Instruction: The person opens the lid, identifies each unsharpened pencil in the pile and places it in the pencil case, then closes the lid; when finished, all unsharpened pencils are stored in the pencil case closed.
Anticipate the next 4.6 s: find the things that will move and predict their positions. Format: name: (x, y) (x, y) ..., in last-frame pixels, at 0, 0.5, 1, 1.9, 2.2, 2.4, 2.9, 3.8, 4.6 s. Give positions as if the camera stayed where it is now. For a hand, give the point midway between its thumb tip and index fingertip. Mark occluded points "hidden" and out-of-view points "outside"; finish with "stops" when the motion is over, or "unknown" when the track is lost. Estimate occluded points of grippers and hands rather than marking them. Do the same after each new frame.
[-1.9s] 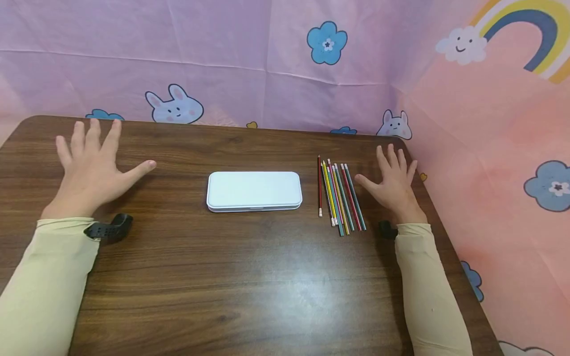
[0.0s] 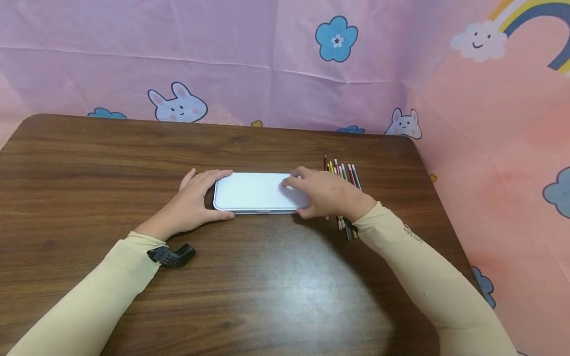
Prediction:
right hand: (280, 199) (281, 199) (281, 198) (281, 198) (280, 197) (280, 197) (279, 197) (276, 200) (287, 185)

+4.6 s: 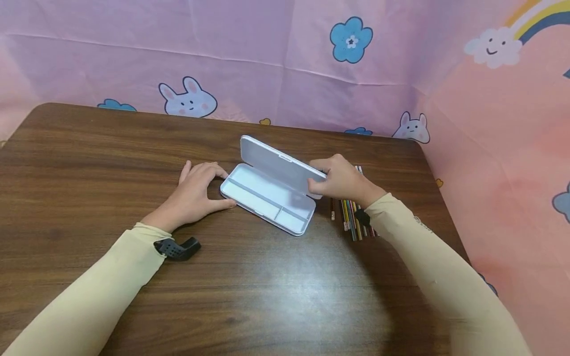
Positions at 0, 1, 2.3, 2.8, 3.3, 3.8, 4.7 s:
white hinged pencil case: (273, 189) (279, 181) (275, 171) stops
green striped pencil: hidden hidden (371, 201) (372, 200) (373, 200) (375, 200) (377, 181)
right hand: (295, 184) (311, 146) (361, 196) (362, 201) (364, 204) (366, 205) (376, 196)

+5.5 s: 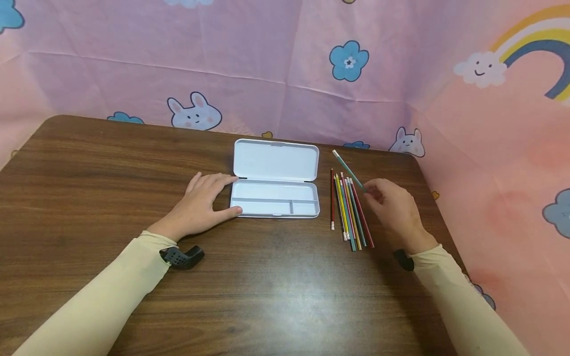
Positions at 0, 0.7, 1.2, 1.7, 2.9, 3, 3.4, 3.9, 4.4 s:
green striped pencil: (353, 175) (290, 188) (275, 190) (274, 193) stops
right hand: (355, 192) (303, 193) (280, 191) (276, 192) (301, 181) (318, 178) (353, 199) (356, 211) (366, 213)

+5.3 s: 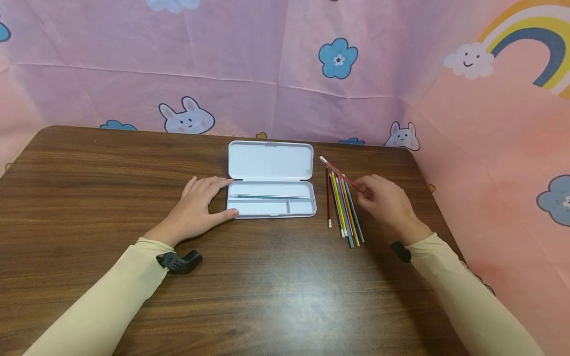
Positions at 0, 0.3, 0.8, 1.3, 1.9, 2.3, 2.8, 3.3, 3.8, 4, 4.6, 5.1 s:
red striped pencil: (346, 179) (331, 180) (293, 184) (273, 190) (269, 191) (269, 193) stops
right hand: (349, 192) (334, 190) (301, 192) (276, 192) (269, 189) (270, 192) (272, 192) (272, 192) (292, 182) (321, 175) (344, 204) (351, 209)

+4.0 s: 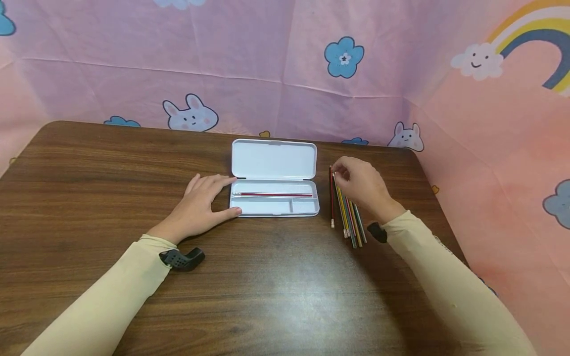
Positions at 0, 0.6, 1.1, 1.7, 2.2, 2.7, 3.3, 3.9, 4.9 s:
green striped pencil: (357, 211) (357, 208) (363, 207) (369, 208) (373, 205) (368, 189) (347, 177) (294, 178) (273, 189)
right hand: (325, 174) (348, 204) (354, 209) (363, 213) (370, 212) (368, 202) (349, 192) (303, 190) (276, 187)

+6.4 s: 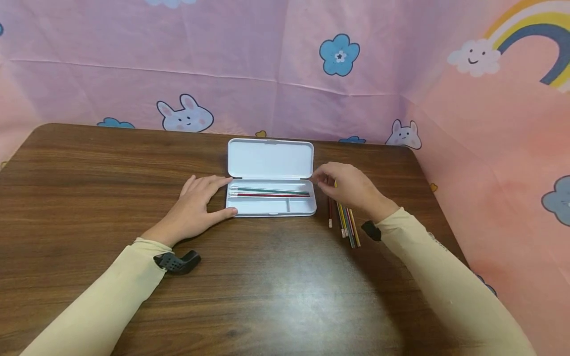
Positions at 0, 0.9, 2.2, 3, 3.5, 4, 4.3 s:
yellow striped pencil: (352, 212) (354, 211) (365, 206) (363, 187) (351, 176) (314, 174) (291, 180)
right hand: (308, 182) (342, 202) (356, 210) (363, 197) (350, 185) (317, 184) (295, 187)

